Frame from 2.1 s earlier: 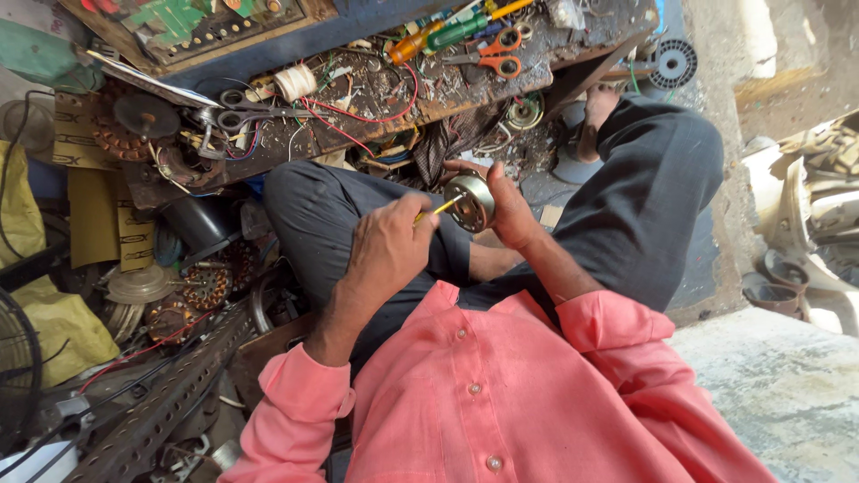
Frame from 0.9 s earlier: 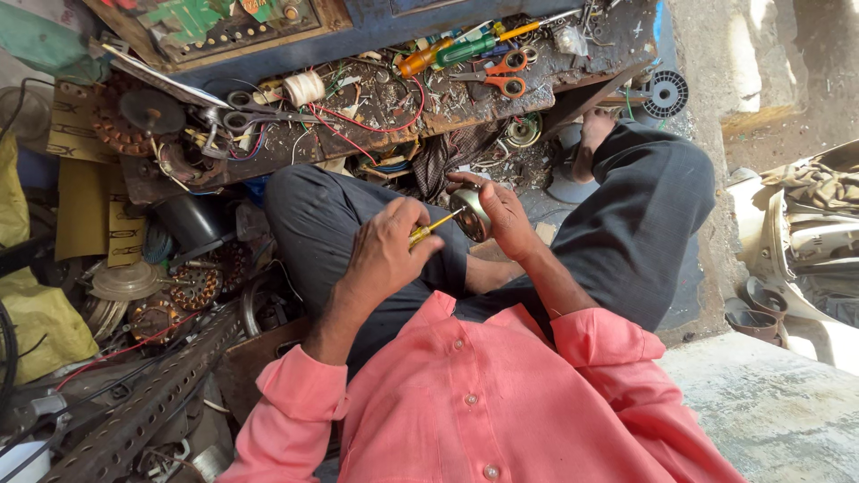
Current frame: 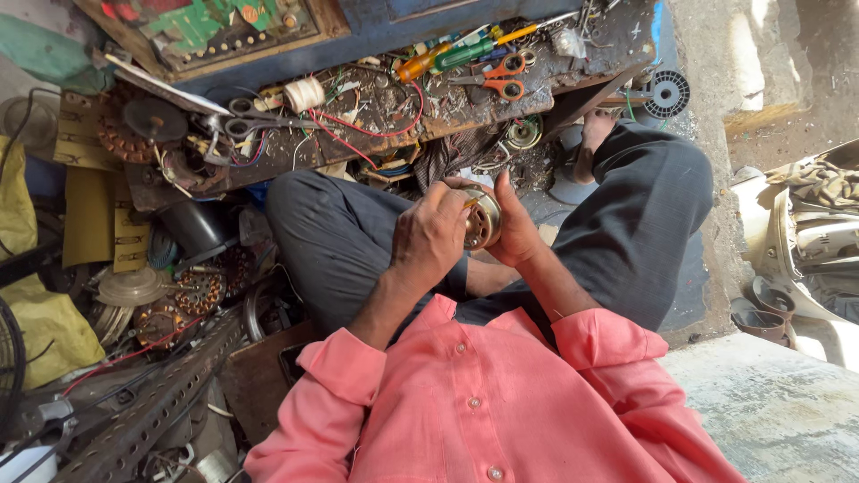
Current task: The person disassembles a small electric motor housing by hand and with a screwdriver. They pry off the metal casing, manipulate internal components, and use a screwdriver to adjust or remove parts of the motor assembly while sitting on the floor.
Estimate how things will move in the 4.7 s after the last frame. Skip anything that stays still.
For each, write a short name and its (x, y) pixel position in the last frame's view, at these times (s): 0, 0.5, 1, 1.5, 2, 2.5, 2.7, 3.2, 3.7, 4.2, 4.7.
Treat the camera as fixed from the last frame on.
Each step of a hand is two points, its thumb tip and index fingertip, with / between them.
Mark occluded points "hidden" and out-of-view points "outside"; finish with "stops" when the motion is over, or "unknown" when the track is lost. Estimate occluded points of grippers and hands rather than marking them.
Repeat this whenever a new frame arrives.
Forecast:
round metal motor end cover: (481, 217) (483, 215) (487, 218) (487, 204) (490, 201) (487, 204) (484, 207) (484, 210) stops
small yellow screwdriver: (460, 208) (465, 199) (471, 202) (477, 206) (413, 205) (466, 227) (431, 210) (457, 212) (462, 208) (466, 205) (468, 213)
left hand: (467, 211)/(465, 196) (478, 201)/(467, 189) (483, 200)/(475, 194) (479, 205)/(480, 187) (443, 199)/(444, 192) (469, 220)/(469, 209) (455, 205)/(454, 198) (488, 204)/(483, 194) (478, 199)/(476, 188) (477, 203)/(473, 193) (466, 210)/(475, 193)
right hand: (511, 171)/(451, 180) (514, 169)/(456, 179) (522, 163)/(462, 168) (537, 161)/(467, 163) (540, 158)/(461, 165) (530, 164)/(458, 172) (525, 168)/(460, 175) (514, 177)/(467, 190) (499, 175)/(454, 188) (506, 173)/(454, 182) (506, 176)/(454, 185)

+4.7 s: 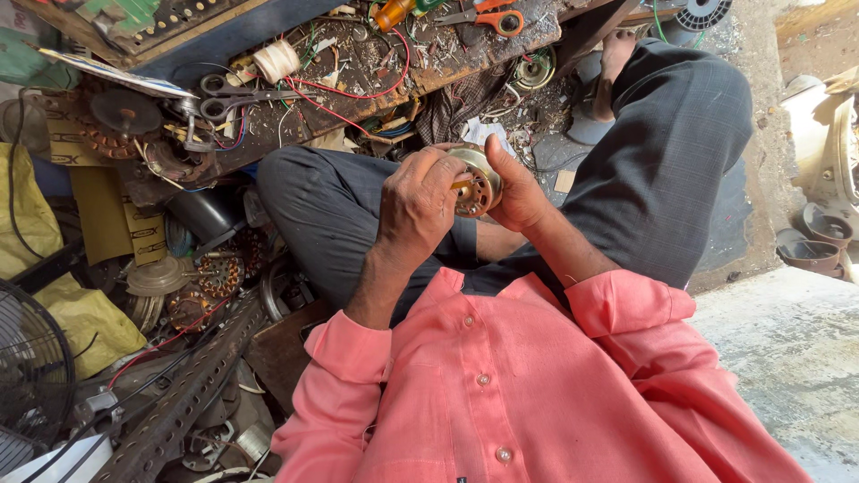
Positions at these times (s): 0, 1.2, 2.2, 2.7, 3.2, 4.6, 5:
round metal motor end cover: (470, 180) (472, 188) (491, 192) (493, 190) (492, 192) (483, 204) (476, 180)
left hand: (454, 182)/(461, 163) (457, 179)/(465, 165) (499, 182)/(494, 169) (505, 181)/(502, 168) (503, 180)/(503, 168) (469, 171)/(471, 161) (471, 167)/(469, 156)
right hand: (499, 137)/(445, 152) (496, 140)/(451, 162) (517, 130)/(458, 156) (519, 128)/(460, 152) (521, 132)/(460, 155) (503, 150)/(461, 162) (513, 133)/(456, 153)

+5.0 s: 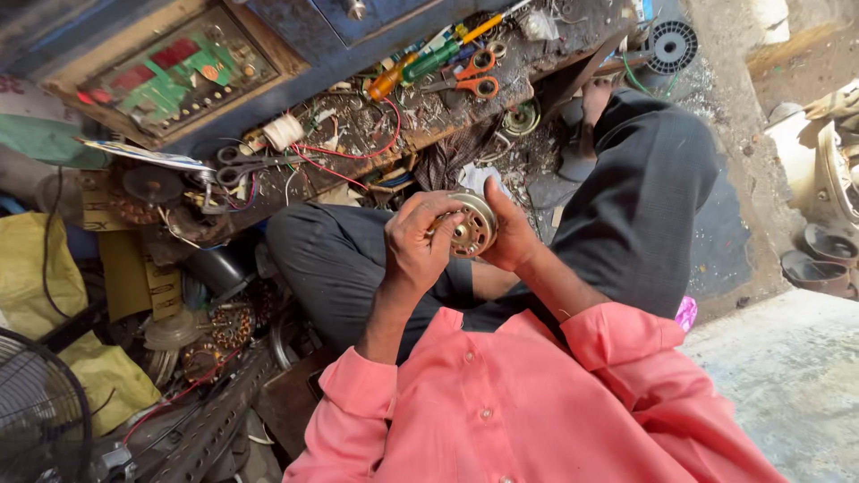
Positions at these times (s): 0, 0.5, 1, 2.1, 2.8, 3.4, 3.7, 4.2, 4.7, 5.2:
small yellow screwdriver: (431, 232) (451, 233) (452, 225) (453, 234) (434, 237) (461, 243) (455, 240) (448, 237) stops
left hand: (456, 215)/(453, 206) (457, 227)/(463, 211) (456, 223)/(462, 211) (460, 222)/(467, 206) (457, 216)/(450, 189) (468, 219)/(470, 194) (467, 217)/(469, 191) (464, 219)/(468, 190) (466, 220)/(464, 187) (466, 224)/(460, 188)

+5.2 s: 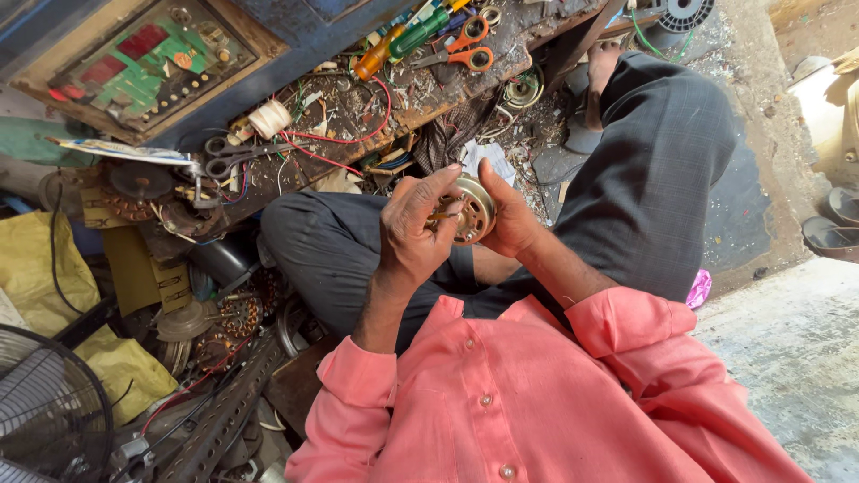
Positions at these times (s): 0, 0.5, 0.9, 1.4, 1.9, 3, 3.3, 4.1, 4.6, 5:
small yellow screwdriver: (439, 216) (437, 220) (435, 219) (372, 192) (420, 225) (415, 231) (421, 224) (445, 198) (438, 218) (429, 219)
left hand: (460, 204)/(452, 167) (460, 206)/(450, 168) (454, 203)/(448, 167) (418, 193)/(398, 156) (419, 243)/(413, 223) (420, 237)/(406, 228) (423, 232)/(407, 227) (447, 209)/(438, 201) (443, 204)/(436, 187) (438, 213)/(428, 203)
right hand: (493, 161)/(443, 189) (494, 161)/(443, 190) (491, 162)/(445, 190) (504, 152)/(436, 174) (518, 141)/(437, 156) (475, 169)/(437, 167) (482, 168)/(447, 160) (481, 183)/(454, 171) (483, 168)/(459, 155) (477, 184)/(448, 170)

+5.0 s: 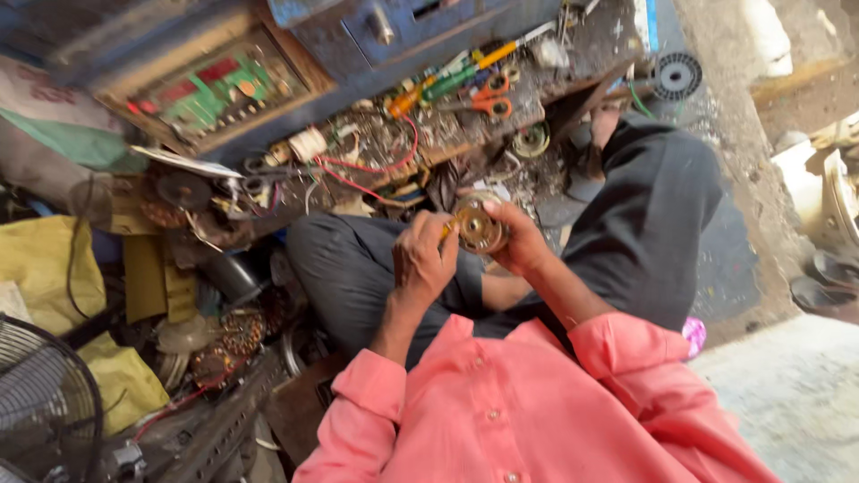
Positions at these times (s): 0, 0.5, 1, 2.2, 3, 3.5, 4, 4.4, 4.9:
small yellow screwdriver: (447, 229) (422, 214) (478, 238) (477, 244) (475, 214) (477, 221) (444, 230) (450, 225) (431, 236)
left hand: (456, 224)/(448, 215) (445, 218)/(448, 221) (491, 240)/(481, 231) (481, 244)/(477, 231) (473, 215)/(474, 200) (475, 218)/(472, 205) (455, 224)/(449, 216) (457, 224)/(452, 217) (445, 227)/(441, 214)
right hand: (491, 202)/(464, 191) (499, 196)/(467, 186) (512, 180)/(467, 186) (507, 182)/(465, 187) (497, 189)/(461, 192) (493, 195)/(460, 198) (513, 179)/(460, 187) stops

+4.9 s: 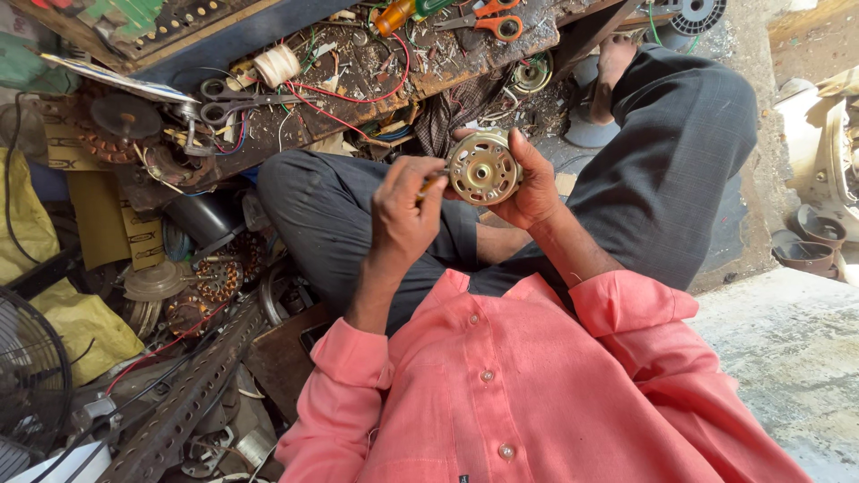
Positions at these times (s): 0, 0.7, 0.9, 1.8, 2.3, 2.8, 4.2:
round metal motor end cover: (485, 168) (471, 175) (438, 173) (394, 175) (471, 172) (484, 166) (485, 166)
small yellow screwdriver: (425, 189) (445, 190) (400, 187) (416, 248) (449, 202) (478, 197) (424, 180)
left hand: (441, 179)/(438, 164) (482, 209)/(444, 145) (420, 188)/(428, 158) (332, 191)/(395, 166) (483, 207)/(465, 165) (478, 203)/(481, 191) (444, 173)/(446, 160)
right hand: (520, 127)/(459, 133) (512, 135)/(456, 153) (523, 125)/(462, 146) (512, 125)/(465, 139) (513, 132)/(455, 143) (513, 140)/(463, 136) (512, 132)/(460, 132)

